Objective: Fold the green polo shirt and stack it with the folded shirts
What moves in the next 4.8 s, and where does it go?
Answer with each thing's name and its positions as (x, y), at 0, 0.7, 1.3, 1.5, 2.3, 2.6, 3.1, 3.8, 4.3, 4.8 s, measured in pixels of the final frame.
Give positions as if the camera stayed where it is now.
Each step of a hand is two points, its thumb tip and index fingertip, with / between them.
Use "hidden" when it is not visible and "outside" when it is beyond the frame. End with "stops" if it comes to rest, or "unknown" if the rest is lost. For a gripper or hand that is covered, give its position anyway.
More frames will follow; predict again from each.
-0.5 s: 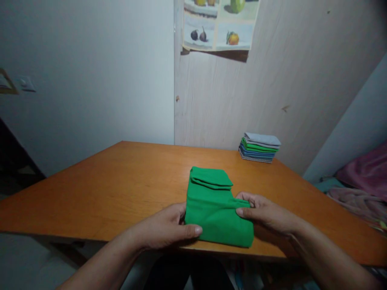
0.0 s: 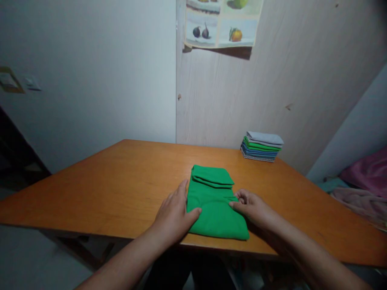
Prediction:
green polo shirt: (216, 205) (218, 206) (218, 205) (218, 206) (215, 205) (212, 209) (211, 212) (211, 213) (210, 212) (215, 209)
left hand: (199, 209)/(192, 185) (209, 219)/(211, 203) (208, 221)/(209, 205) (209, 222)/(208, 204) (211, 221)/(202, 210) (196, 229)/(193, 214) (188, 229)/(188, 209) (181, 210)/(187, 206) (189, 199)/(190, 203) (192, 192)/(192, 198)
right hand: (229, 203)/(234, 202) (213, 180)/(209, 172) (209, 170)/(205, 167) (213, 176)/(207, 168) (221, 184)/(223, 183) (224, 222)/(217, 209) (224, 235)/(214, 219) (214, 227)/(210, 204) (215, 222)/(211, 202) (212, 232)/(201, 210)

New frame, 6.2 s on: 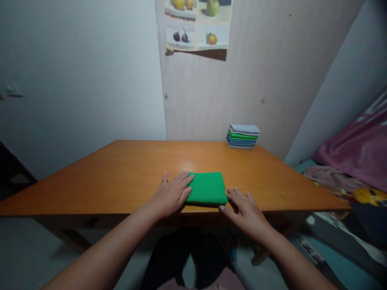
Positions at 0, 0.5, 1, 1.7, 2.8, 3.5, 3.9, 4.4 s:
green polo shirt: (204, 188) (201, 185) (200, 198) (201, 232) (199, 245) (205, 250) (206, 262) (206, 261)
left hand: (190, 189)/(193, 177) (199, 203)/(200, 177) (195, 203)/(197, 184) (194, 215)/(193, 198) (197, 221)/(197, 207) (202, 229)/(203, 214) (205, 241)/(207, 226) (207, 243)/(209, 226)
right hand: (223, 205)/(221, 196) (214, 198)/(214, 202) (217, 203)/(215, 173) (216, 223)/(217, 185) (221, 228)/(212, 216) (226, 208)/(221, 210) (216, 220)/(225, 229) (216, 220)/(224, 226)

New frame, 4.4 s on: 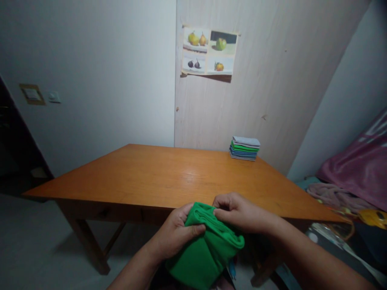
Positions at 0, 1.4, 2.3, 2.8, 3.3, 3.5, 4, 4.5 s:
green polo shirt: (204, 245) (200, 218) (200, 183) (204, 187) (203, 184) (202, 184) (205, 186) (202, 189)
left hand: (206, 228)/(208, 218) (187, 188)/(190, 183) (185, 179)/(178, 178) (192, 184)/(187, 178) (208, 191)/(212, 182) (204, 190)/(209, 181) (209, 187)/(206, 177) (202, 179)/(199, 172)
right hand: (214, 214)/(221, 220) (207, 221)/(200, 209) (217, 182)/(217, 183) (224, 179)/(226, 185) (219, 197)/(221, 197) (219, 196)/(221, 197) (228, 175)/(225, 179) (201, 173)/(206, 170)

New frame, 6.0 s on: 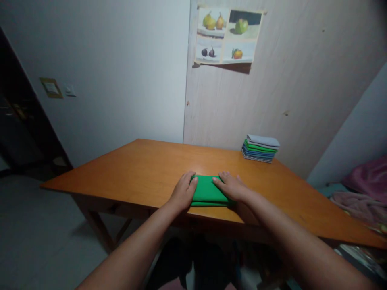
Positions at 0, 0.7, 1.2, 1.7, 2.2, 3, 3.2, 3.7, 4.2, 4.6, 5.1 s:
green polo shirt: (209, 191) (207, 190) (209, 189) (210, 190) (210, 189) (211, 193) (210, 193) (212, 191) (215, 191) (220, 200) (235, 215)
left hand: (196, 178)/(196, 173) (193, 200)/(192, 189) (193, 200)/(192, 184) (192, 201)/(193, 187) (188, 198)/(192, 189) (216, 189)/(211, 179) (215, 193)/(211, 180) (214, 192)/(210, 179) (219, 177)/(214, 170) (227, 193)/(219, 184) (240, 206)/(226, 196)
right hand: (213, 178)/(217, 174) (210, 184)/(214, 176) (215, 205)/(211, 182) (224, 200)/(212, 186) (217, 203)/(211, 185) (210, 185)/(211, 177) (210, 184)/(210, 176) (213, 180)/(210, 175) (255, 193)/(244, 197) (232, 224)/(220, 228) (240, 223)/(229, 220)

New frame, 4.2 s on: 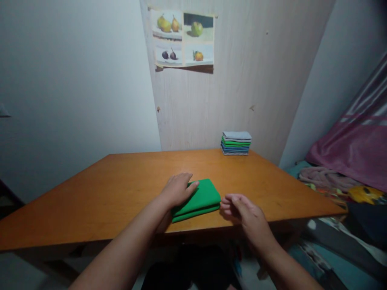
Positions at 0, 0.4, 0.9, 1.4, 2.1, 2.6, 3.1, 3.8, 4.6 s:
green polo shirt: (197, 199) (204, 208) (218, 222) (239, 191) (254, 132) (241, 127) (239, 129) (212, 134) (194, 162)
left hand: (199, 184)/(194, 177) (209, 200)/(201, 190) (222, 212)/(208, 202) (199, 173)/(196, 173) (209, 181)/(203, 178) (209, 183)/(202, 178) (210, 184)/(204, 179) (210, 179)/(204, 173) (191, 162)/(191, 157)
right hand: (233, 195)/(225, 200) (217, 234)/(207, 239) (223, 232)/(214, 229) (247, 197)/(247, 195) (256, 137)/(258, 136) (244, 129)/(243, 130) (240, 130)/(241, 130) (219, 143)/(219, 138) unknown

